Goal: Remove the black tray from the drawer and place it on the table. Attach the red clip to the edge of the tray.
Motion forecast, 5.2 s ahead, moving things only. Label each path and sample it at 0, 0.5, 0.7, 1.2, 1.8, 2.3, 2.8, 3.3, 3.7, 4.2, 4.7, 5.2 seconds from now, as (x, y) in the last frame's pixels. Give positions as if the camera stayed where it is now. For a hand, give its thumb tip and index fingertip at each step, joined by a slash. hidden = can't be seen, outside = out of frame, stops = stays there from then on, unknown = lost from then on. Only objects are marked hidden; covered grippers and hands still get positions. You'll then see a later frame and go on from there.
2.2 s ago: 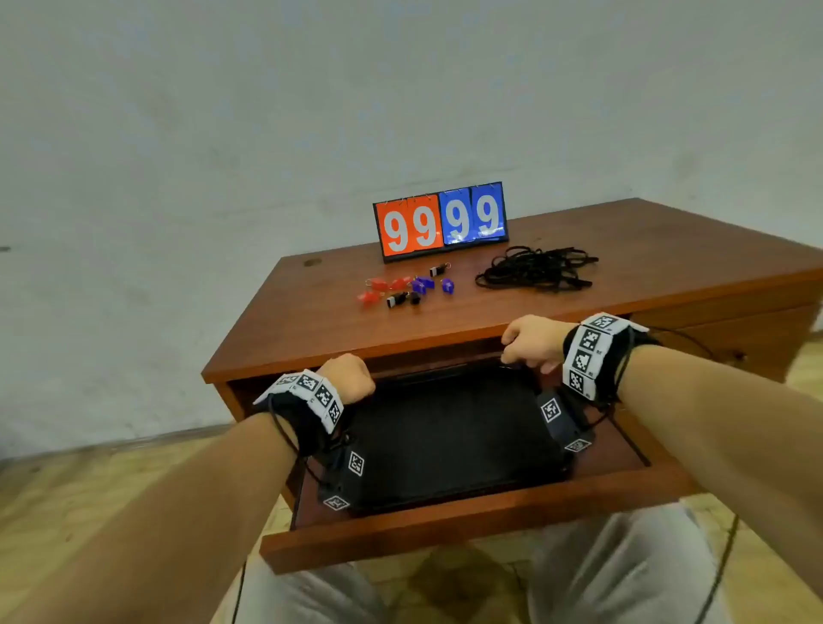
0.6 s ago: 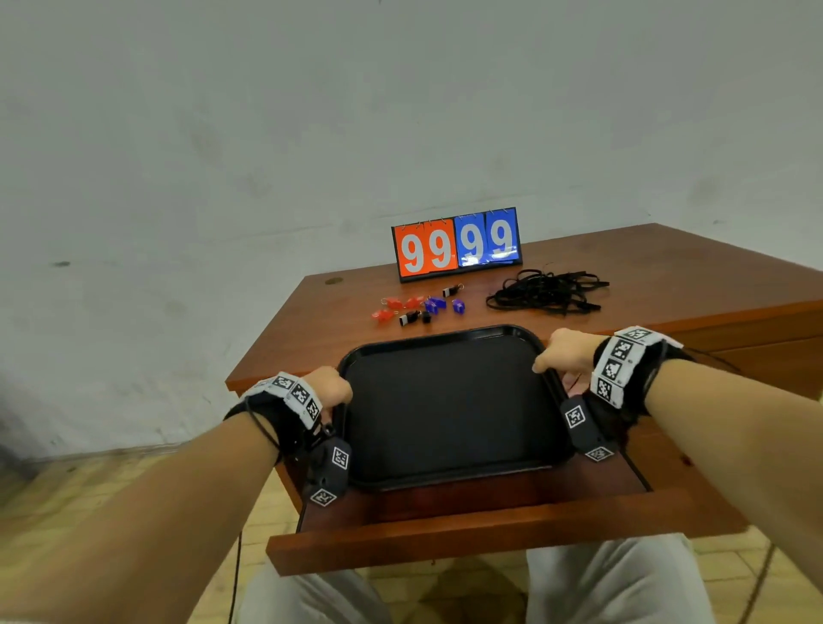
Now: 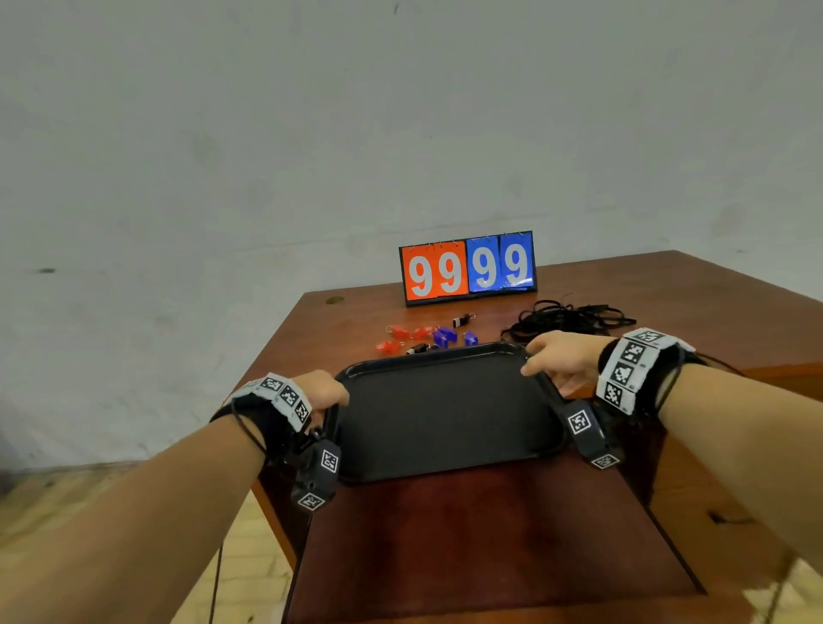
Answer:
black plastic tray: (445, 412) (437, 395) (437, 385) (440, 374) stops
red whistle-shaped clip: (390, 347) (390, 347) (390, 347) (390, 347) (390, 347) (390, 347) (389, 342) (388, 337) (387, 333) (366, 333) (374, 346) (375, 332)
red whistle-shaped clip: (400, 333) (400, 333) (400, 333) (400, 333) (400, 333) (400, 333) (400, 333) (400, 333) (395, 331) (388, 314) (401, 337) (399, 328)
left hand: (346, 406)/(336, 413) (350, 383)/(335, 392) (353, 374)/(342, 380) (359, 362)/(354, 367) (362, 358)/(354, 361) (370, 328)/(376, 323) (390, 324)/(393, 319) (385, 329)/(391, 326) (377, 320)/(383, 319) (357, 321)/(362, 320) (366, 334)/(367, 337) (378, 328)/(372, 326)
right hand: (523, 373)/(529, 352) (506, 361)/(512, 357) (505, 354)/(511, 350) (495, 343)/(503, 338) (488, 335)/(491, 329) (429, 315)/(423, 306) (402, 315)/(395, 317) (404, 324)/(396, 328) (399, 323)/(400, 329) (397, 313)/(388, 316) (407, 336)/(401, 327) (402, 327)/(399, 322)

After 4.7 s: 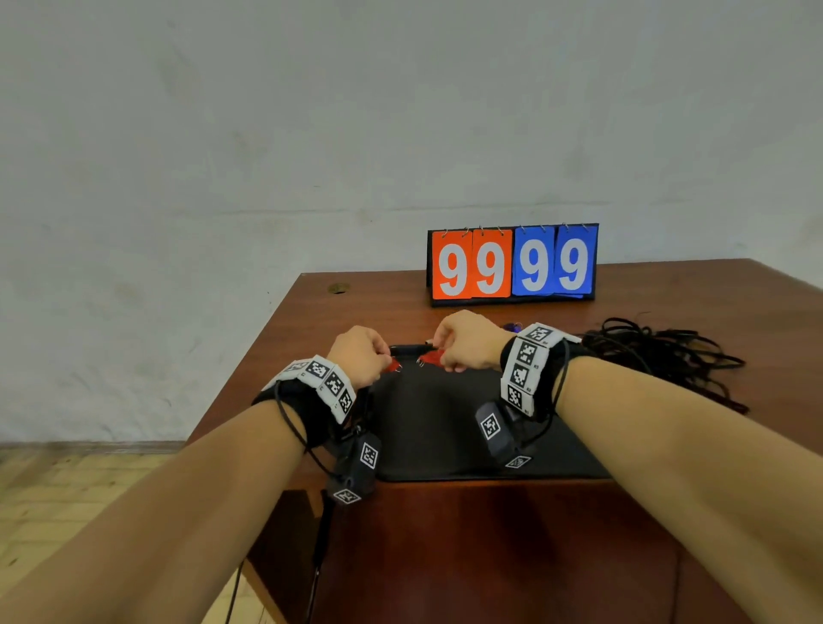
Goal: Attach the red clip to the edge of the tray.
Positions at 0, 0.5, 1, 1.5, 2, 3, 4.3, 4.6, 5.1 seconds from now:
red whistle-shaped clip: (393, 365) (396, 344) (393, 335) (398, 355) (395, 360) stops
red whistle-shaped clip: (432, 358) (429, 344) (417, 335) (414, 352) (410, 361) stops
left hand: (388, 355)/(390, 360) (403, 346)/(396, 342) (394, 346)/(392, 333) (399, 364)/(396, 351) (397, 375)/(392, 362) (400, 363)/(391, 350) (454, 330)/(457, 321) (450, 332)/(454, 330) (438, 311)/(447, 305)
right hand: (446, 363)/(437, 349) (437, 347)/(433, 339) (427, 345)/(421, 331) (419, 365)/(418, 352) (416, 371)/(417, 359) (421, 363)/(416, 344) (493, 329)/(480, 319) (519, 315)/(502, 311) (509, 318)/(494, 315)

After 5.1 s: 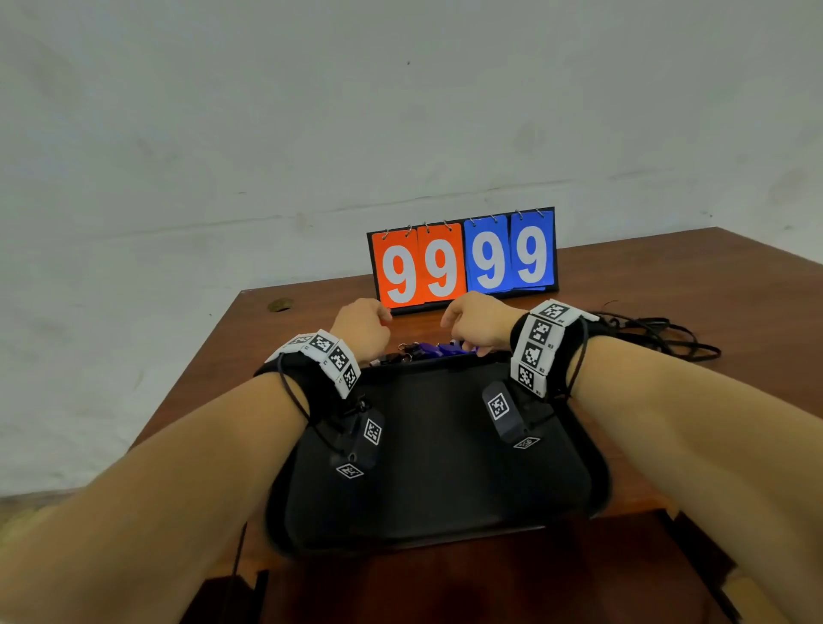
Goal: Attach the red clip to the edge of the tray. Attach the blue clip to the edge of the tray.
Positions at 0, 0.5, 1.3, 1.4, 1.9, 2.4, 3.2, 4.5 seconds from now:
red whistle-shaped clip: hidden (335, 334) (305, 336) (310, 334) (381, 337) (428, 529) (428, 529) (349, 371)
blue whistle-shaped clip: (449, 349) (439, 339) (423, 324) (417, 326) (417, 338) (394, 360) (447, 403) (399, 358)
left hand: (380, 328)/(391, 318) (344, 338)/(346, 320) (322, 340)/(320, 325) (325, 337)/(320, 318) (382, 324)/(382, 319) (389, 372)/(391, 369) (458, 482)/(429, 475) (346, 364)/(356, 347)
right hand: (458, 329)/(443, 326) (441, 355)/(441, 353) (441, 339)/(436, 331) (431, 337)/(430, 325) (415, 326)/(420, 320) (410, 361)/(397, 343) (463, 401)/(451, 383) (400, 364)/(392, 345)

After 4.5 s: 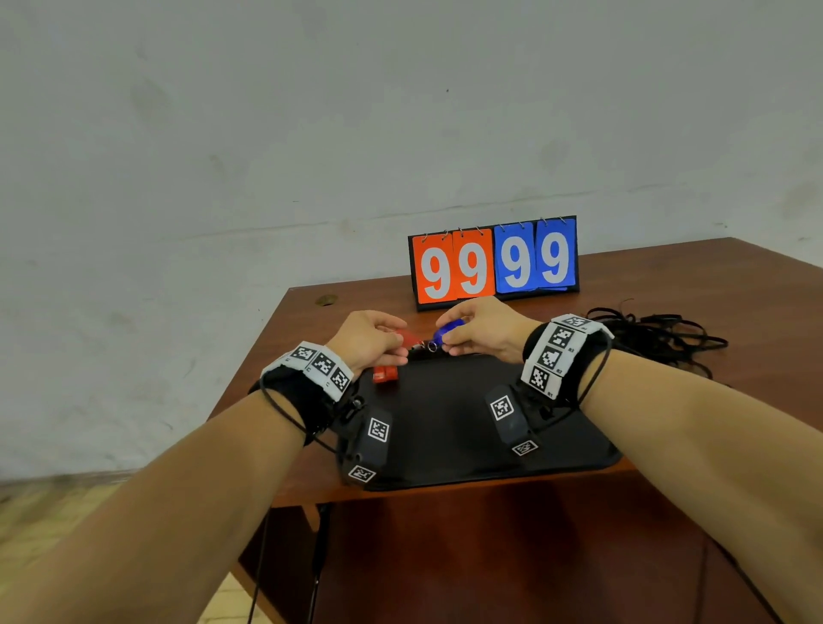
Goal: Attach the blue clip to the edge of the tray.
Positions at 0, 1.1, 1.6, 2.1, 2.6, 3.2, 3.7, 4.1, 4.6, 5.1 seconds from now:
red whistle-shaped clip: (409, 340) (411, 357) (414, 363) (409, 365) stops
blue whistle-shaped clip: (447, 332) (421, 357) (426, 364) (420, 367) stops
blue whistle-shaped clip: (506, 328) (506, 328) (506, 328) (506, 328) (506, 328) (506, 328) (506, 328) (506, 321) (505, 312) (536, 309)
left hand: (399, 340)/(406, 328) (418, 374)/(402, 357) (413, 377)/(406, 364) (413, 382)/(404, 364) (404, 381)/(402, 361) (398, 353)/(404, 338) (446, 334)/(464, 329) (443, 337)/(458, 328) (449, 337)/(464, 322) (466, 339)/(484, 338)
right hand: (446, 341)/(437, 326) (423, 360)/(432, 356) (431, 376)/(431, 361) (422, 378)/(420, 356) (412, 378)/(411, 360) (426, 346)/(426, 341) (533, 322)/(516, 317) (507, 332)/(494, 332) (512, 314)/(505, 317) (550, 314)/(540, 314)

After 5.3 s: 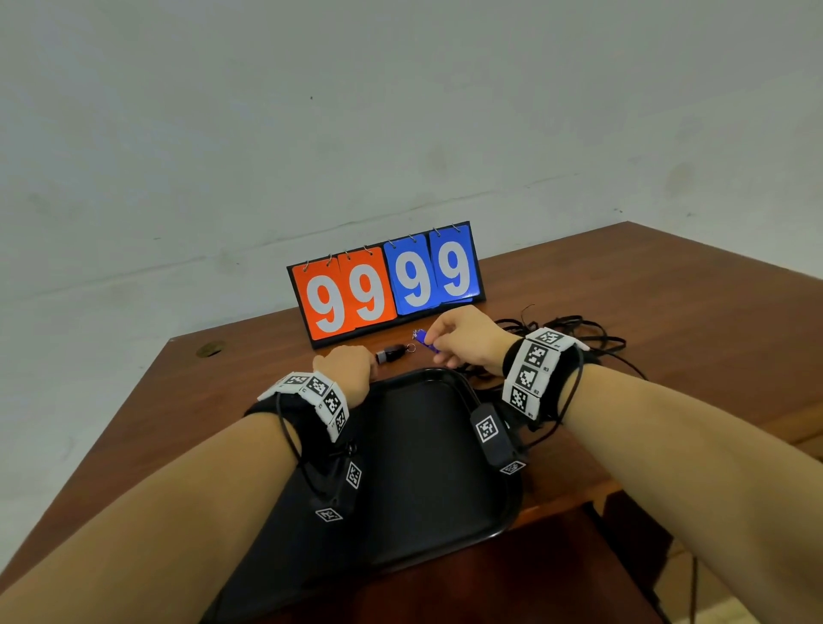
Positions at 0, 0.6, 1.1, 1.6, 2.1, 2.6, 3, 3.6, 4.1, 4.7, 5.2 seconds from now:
blue whistle-shaped clip: hidden hidden (364, 366) (300, 364) (283, 403) (296, 379) (314, 396) (316, 414) (310, 428) (303, 430) (303, 430)
blue whistle-shaped clip: (424, 338) (409, 341) (405, 339) (349, 359) (331, 391) (334, 380) (327, 393) (331, 413) (324, 421) (321, 422) (314, 423)
left hand: (356, 378)/(373, 375) (353, 380)/(371, 379) (363, 369)/(368, 362) (300, 363)/(313, 347) (270, 394)/(287, 389) (294, 374)/(298, 363) (311, 402)/(316, 386) (316, 427)/(318, 406) (298, 418)/(306, 412) (282, 443)/(287, 416) (275, 450)/(284, 422)
right hand: (440, 343)/(428, 344) (421, 348)/(412, 345) (413, 342)/(404, 341) (349, 349)/(345, 343) (335, 387)/(323, 377) (336, 376)/(322, 354) (328, 398)/(312, 371) (330, 427)/(308, 389) (326, 431)/(307, 397) (310, 436)/(310, 413) (304, 440)/(302, 416)

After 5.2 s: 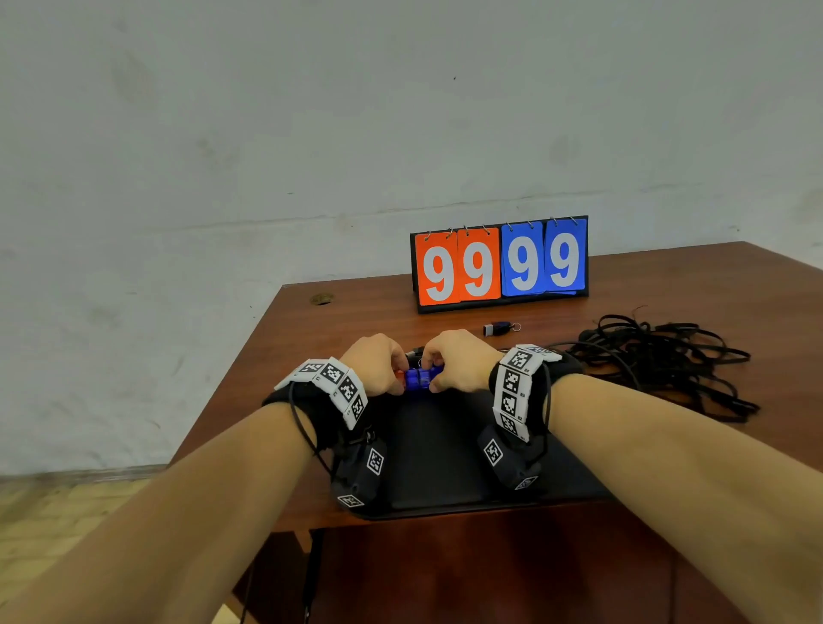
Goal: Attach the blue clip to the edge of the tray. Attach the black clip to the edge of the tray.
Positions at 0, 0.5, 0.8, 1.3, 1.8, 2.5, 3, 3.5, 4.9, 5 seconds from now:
black whistle-shaped clip: hidden (427, 349) (427, 349) (419, 337) (411, 325) (435, 312) (446, 324) (445, 341) (462, 359) (462, 360)
black whistle-shaped clip: hidden (445, 345) (445, 345) (437, 350) (450, 328) (471, 310) (481, 322) (488, 342) (477, 354) (478, 357)
left hand: (402, 390)/(407, 368) (405, 343)/(412, 341) (419, 342)/(427, 341) (426, 350)/(431, 355) (405, 332)/(421, 323) (428, 322)/(434, 300) (445, 334)/(452, 319) (451, 349)/(451, 330) (461, 370)/(461, 342) (460, 372)/(461, 343)
right hand: (430, 386)/(425, 366) (478, 329)/(469, 326) (468, 331)/(454, 326) (442, 352)/(427, 343) (449, 333)/(439, 321) (485, 310)/(473, 295) (494, 314)/(478, 306) (496, 334)/(483, 324) (479, 360)/(468, 333) (479, 363)/(468, 334)

